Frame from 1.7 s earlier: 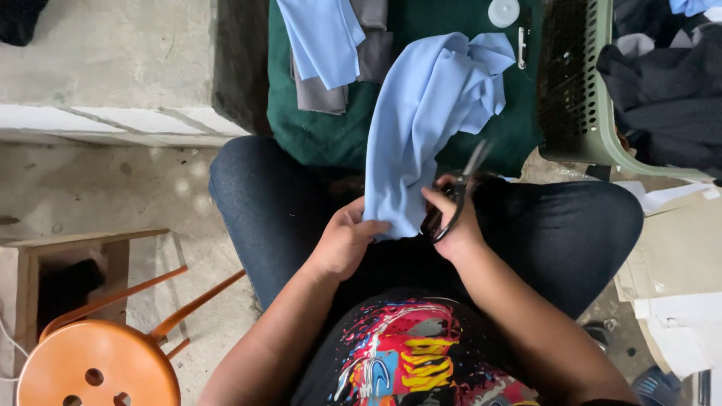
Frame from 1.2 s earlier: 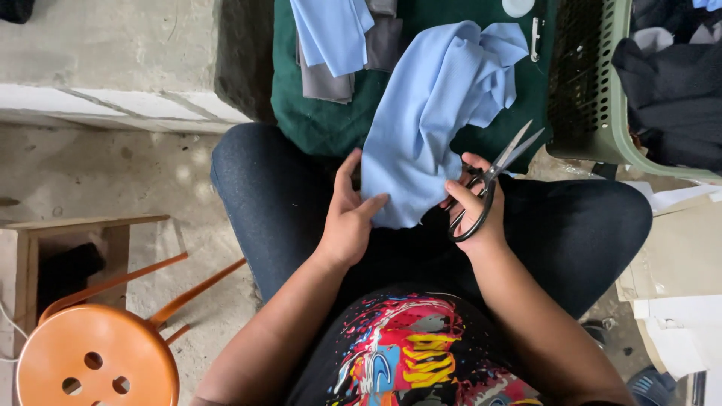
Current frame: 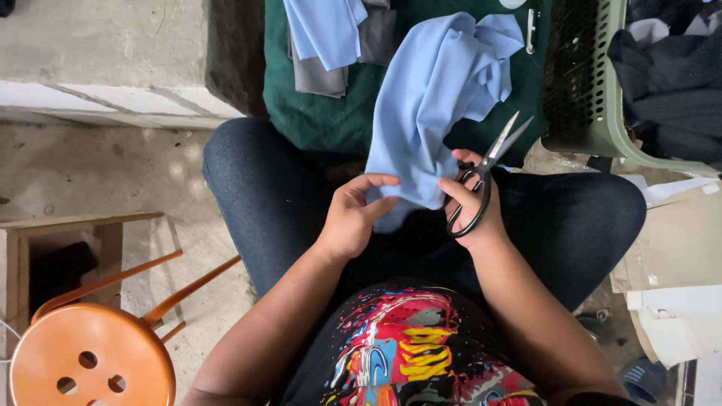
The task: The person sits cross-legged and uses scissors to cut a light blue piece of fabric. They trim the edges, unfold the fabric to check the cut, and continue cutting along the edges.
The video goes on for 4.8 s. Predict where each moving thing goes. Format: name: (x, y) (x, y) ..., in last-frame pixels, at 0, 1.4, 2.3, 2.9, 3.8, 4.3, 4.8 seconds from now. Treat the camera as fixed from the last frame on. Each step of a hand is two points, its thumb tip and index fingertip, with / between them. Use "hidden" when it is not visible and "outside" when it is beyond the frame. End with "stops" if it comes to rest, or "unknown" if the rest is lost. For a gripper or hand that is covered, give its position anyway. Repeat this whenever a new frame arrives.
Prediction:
black-handled scissors: (483, 173) (426, 244) (416, 241) (409, 233) (406, 233) stops
large light blue fabric: (434, 107) (424, 102) (419, 98) (420, 94) (420, 99) stops
left hand: (396, 199)/(397, 179) (374, 197)/(366, 168) (373, 205)/(369, 175) (369, 204)/(365, 168) (369, 204)/(366, 171) (375, 202)/(370, 170) (376, 206)/(371, 172)
right hand: (438, 182)/(457, 154) (434, 267)/(408, 245) (410, 262)/(399, 235) (405, 247)/(391, 226) (400, 252)/(386, 228) (396, 250)/(384, 225) (394, 250)/(382, 229)

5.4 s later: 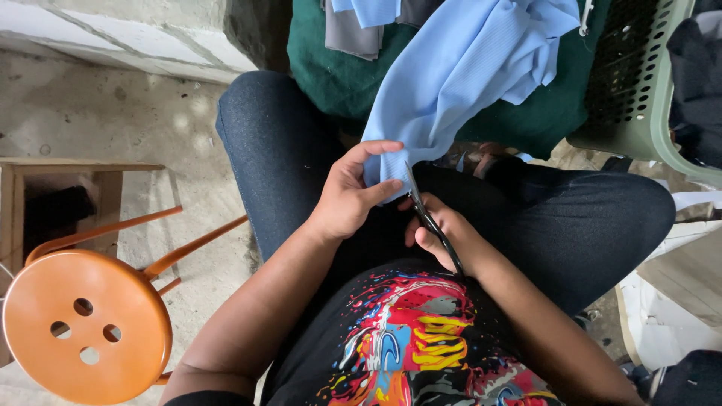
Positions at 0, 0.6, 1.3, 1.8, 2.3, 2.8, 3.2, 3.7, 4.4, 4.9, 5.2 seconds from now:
left hand: (400, 187)/(400, 149) (400, 186)/(400, 149) (399, 186)/(398, 148) (399, 185)/(399, 147) (397, 183)/(399, 145) (398, 183)/(398, 143) (391, 177)/(392, 141) (383, 174)/(378, 139) (386, 197)/(380, 178) (387, 199)/(382, 173) (388, 194)/(378, 165)
right hand: (412, 233)/(402, 210) (412, 230)/(401, 214) (411, 230)/(405, 218) (410, 228)/(405, 223) (411, 226)/(407, 222) (411, 227)/(407, 223) (413, 227)/(409, 224) (414, 233)/(412, 229) (420, 233)/(421, 240) (435, 243)/(423, 247) (429, 236)/(417, 243)

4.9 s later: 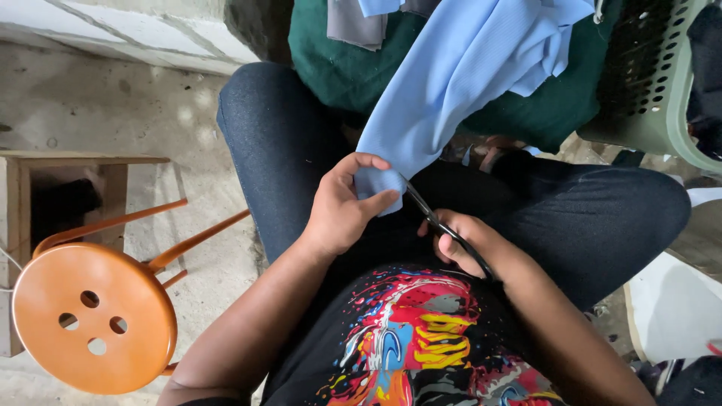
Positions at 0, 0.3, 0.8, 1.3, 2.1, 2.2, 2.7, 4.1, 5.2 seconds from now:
black-handled scissors: (435, 221) (433, 215) (432, 212) (427, 208) (426, 209) (426, 209) (426, 212) (425, 209) (423, 206)
left hand: (390, 195)/(385, 168) (391, 190)/(381, 161) (390, 194)/(381, 162) (391, 193)/(382, 159) (389, 195)/(382, 161) (389, 196)/(382, 160) (387, 198)/(382, 163) (391, 208)/(386, 173) (393, 210)/(386, 171)
right hand: (439, 241)/(427, 244) (433, 233)/(421, 240) (425, 224)/(414, 229) (420, 221)/(411, 225) (413, 222)/(415, 230) (412, 222)/(417, 230) (407, 231)/(416, 232) (413, 220)/(416, 232) (409, 212)/(415, 231)

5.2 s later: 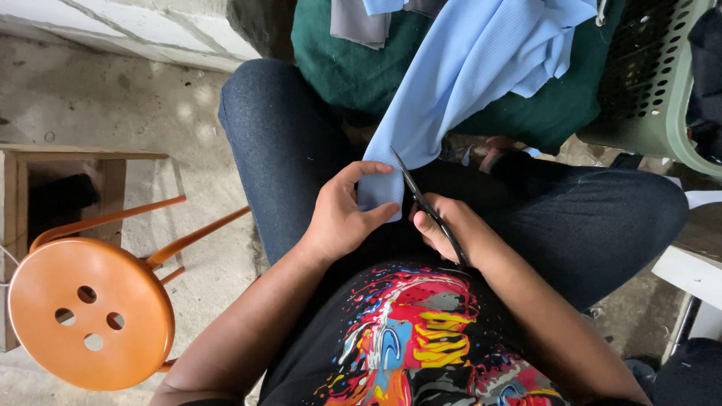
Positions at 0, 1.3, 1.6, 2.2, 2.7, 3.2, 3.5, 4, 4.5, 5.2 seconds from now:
black-handled scissors: (424, 204) (423, 201) (420, 195) (418, 190) (417, 189) (417, 188) (417, 186) (414, 181) stops
large light blue fabric: (472, 70) (472, 70) (472, 72) (474, 69) (475, 66) (475, 66) (475, 66) (475, 65) (476, 65) (483, 60)
left hand: (395, 207)/(389, 168) (395, 207)/(384, 159) (395, 210)/(387, 161) (398, 212)/(391, 162) (397, 213)/(391, 165) (397, 214)/(393, 166) (400, 215)/(394, 168) (400, 219)/(396, 171) stops
right hand: (410, 209)/(416, 229) (413, 218)/(412, 224) (406, 202)/(409, 218) (401, 192)/(410, 214) (399, 189)/(411, 214) (401, 192)/(411, 213) (402, 190)/(409, 209) (396, 182)/(406, 204) (386, 191)/(410, 205) (406, 179)/(402, 197)

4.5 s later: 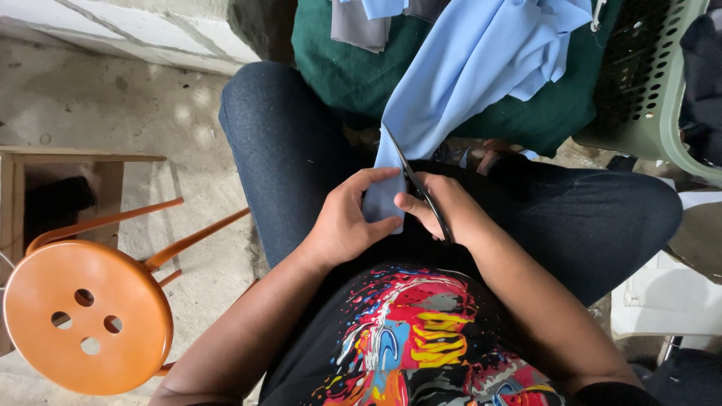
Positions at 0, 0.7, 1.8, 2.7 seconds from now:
black-handled scissors: (414, 182) (415, 178) (418, 174) (527, 159)
left hand: (400, 220)/(394, 170) (398, 224)/(393, 176) (397, 222)/(395, 175) (450, 160)/(455, 131)
right hand: (386, 192)/(409, 206) (405, 180)/(401, 198) (402, 180)/(403, 189) (501, 162)/(520, 151)

